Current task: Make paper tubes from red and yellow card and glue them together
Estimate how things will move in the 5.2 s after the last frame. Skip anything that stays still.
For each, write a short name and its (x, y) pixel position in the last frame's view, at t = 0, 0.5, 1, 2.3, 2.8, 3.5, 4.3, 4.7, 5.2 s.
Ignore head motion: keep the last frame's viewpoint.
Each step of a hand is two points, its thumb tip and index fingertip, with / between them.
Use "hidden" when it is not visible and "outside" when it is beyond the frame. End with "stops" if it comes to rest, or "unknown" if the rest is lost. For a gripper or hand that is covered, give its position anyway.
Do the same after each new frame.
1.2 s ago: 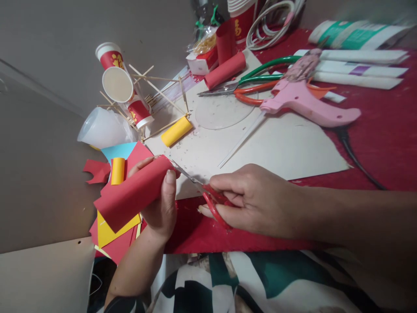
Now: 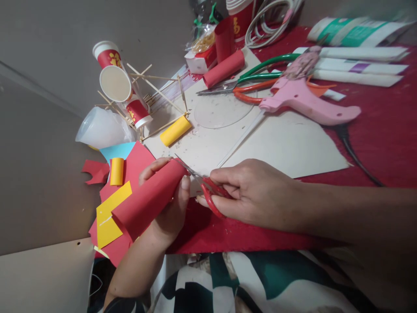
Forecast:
red card tube with capped end: (149, 199) (148, 197) (147, 197) (143, 200) (140, 204) (130, 187) (131, 195) (134, 196) (138, 196)
small red-handled scissors: (203, 183) (203, 181) (203, 180) (201, 181) (203, 187) (202, 191) (201, 190) (201, 188) (202, 185)
left hand: (185, 175)/(168, 164) (185, 176)/(169, 162) (184, 174)/(168, 162) (178, 174)/(164, 164) (178, 176)/(163, 165) (166, 165)/(154, 161) (168, 170)/(160, 163) (175, 171)/(164, 163) (177, 172)/(166, 164)
right hand: (204, 197)/(231, 200) (204, 192)/(235, 199) (206, 190)/(232, 198) (202, 197)/(226, 202) (199, 210)/(225, 212) (197, 217)/(228, 214) (202, 207)/(230, 211) (201, 205)/(229, 209) (202, 199)/(225, 207)

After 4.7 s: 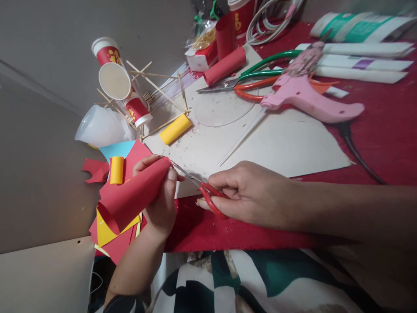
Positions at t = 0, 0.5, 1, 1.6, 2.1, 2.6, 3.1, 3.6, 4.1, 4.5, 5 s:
red card tube with capped end: (134, 195) (137, 194) (135, 183) (160, 158) (172, 162) (178, 166) (181, 167) (182, 167) (182, 167) (180, 165) (177, 163)
small red-handled scissors: (201, 186) (203, 183) (204, 176) (203, 182) (203, 183) (207, 183) (207, 185) (206, 187) (205, 186) (204, 184) (204, 182)
left hand: (175, 170)/(164, 162) (177, 171)/(166, 162) (172, 166)/(162, 159) (155, 153)/(170, 167) (168, 157)/(184, 164) (176, 159)/(190, 164) (177, 161)/(191, 164) (178, 160)/(194, 163) (177, 160)/(194, 163) (176, 159)/(192, 163) (175, 159)/(188, 161)
right hand: (201, 204)/(229, 208) (202, 197)/(226, 206) (201, 190)/(230, 198) (211, 192)/(225, 190) (210, 192)/(220, 183) (213, 194)/(220, 185) (213, 195)/(224, 188) (213, 196)/(229, 191) (214, 194)/(232, 192) (215, 192)/(232, 191) (215, 188)/(230, 189)

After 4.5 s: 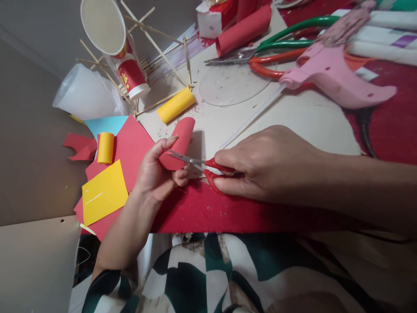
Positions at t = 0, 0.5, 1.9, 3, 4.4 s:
red card tube with capped end: (179, 143) (175, 141) (172, 137) (158, 127) (170, 137)
small red-handled scissors: (203, 166) (202, 164) (203, 165) (204, 152) (200, 167)
left hand: (175, 136)/(191, 142) (173, 135)/(188, 139) (177, 129)/(182, 139) (150, 113)/(169, 122) (166, 135)/(183, 128)
right hand: (213, 175)/(232, 175) (215, 170)/(229, 172) (210, 174)/(221, 166) (210, 162)/(223, 165) (210, 172)/(224, 169)

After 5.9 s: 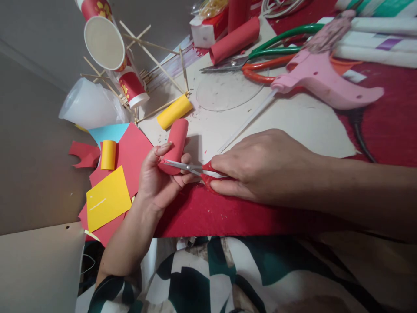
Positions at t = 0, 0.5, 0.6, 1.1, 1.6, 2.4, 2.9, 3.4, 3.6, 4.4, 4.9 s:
red card tube with capped end: (175, 146) (171, 145) (169, 145) (172, 145) (172, 145) (162, 139) (169, 141) (172, 142) (169, 141) (154, 140) (155, 142)
left hand: (171, 145)/(189, 140) (169, 143)/(182, 140) (168, 143)/(178, 140) (174, 144)/(181, 145) (174, 144)/(181, 145) (161, 137)/(170, 135) (173, 140)/(178, 140) (174, 140)/(179, 144) (169, 137)/(175, 141) (148, 135)/(169, 130) (142, 127)/(166, 132)
right hand: (209, 177)/(218, 170) (210, 177)/(220, 172) (209, 178)/(221, 172) (211, 180)/(224, 174) (211, 177)/(223, 172) (208, 175)/(221, 173) (209, 181)/(222, 171) (212, 179)/(225, 174) (210, 178)/(220, 174) (211, 182)/(221, 181) (211, 178)/(220, 179)

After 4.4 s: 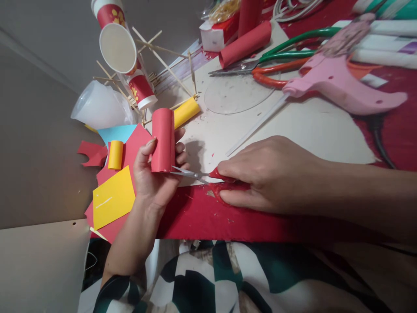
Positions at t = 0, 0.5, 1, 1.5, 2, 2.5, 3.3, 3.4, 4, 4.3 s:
red card tube with capped end: (163, 141) (164, 142) (171, 147) (178, 148) (142, 142) (142, 151) (145, 146) (149, 143) (167, 142) (170, 144)
small red-handled scissors: (208, 178) (208, 175) (210, 170) (210, 176) (223, 165) (234, 172) (229, 166) (228, 167) (221, 159) (218, 160)
left hand: (158, 136)/(178, 131) (152, 128)/(174, 133) (164, 133)/(185, 136) (175, 135)/(190, 142) (172, 159)/(161, 134) (148, 172)/(167, 131) (149, 159)/(168, 130) (151, 150)/(172, 131) (161, 133)/(184, 130) (164, 133)/(187, 133)
right hand: (219, 185)/(229, 184) (219, 181)/(228, 182) (220, 177)/(235, 180) (223, 182)/(238, 183) (222, 177)/(245, 181) (208, 195)/(251, 198) (223, 180)/(240, 170) (223, 180)/(240, 168) (220, 166)/(238, 158) (218, 165)/(234, 162)

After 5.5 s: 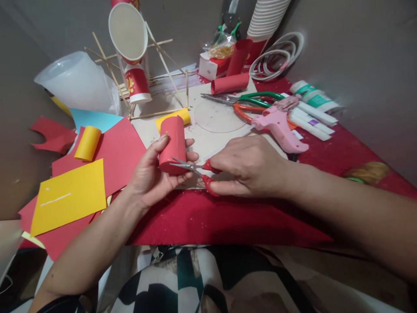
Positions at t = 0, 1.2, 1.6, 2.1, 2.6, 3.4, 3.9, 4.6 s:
left hand: (170, 133)/(190, 142) (173, 135)/(189, 143) (172, 136)/(189, 144) (174, 135)/(190, 144) (175, 137)/(188, 145) (182, 137)/(188, 146) (184, 139)/(190, 146) (186, 140)/(188, 149)

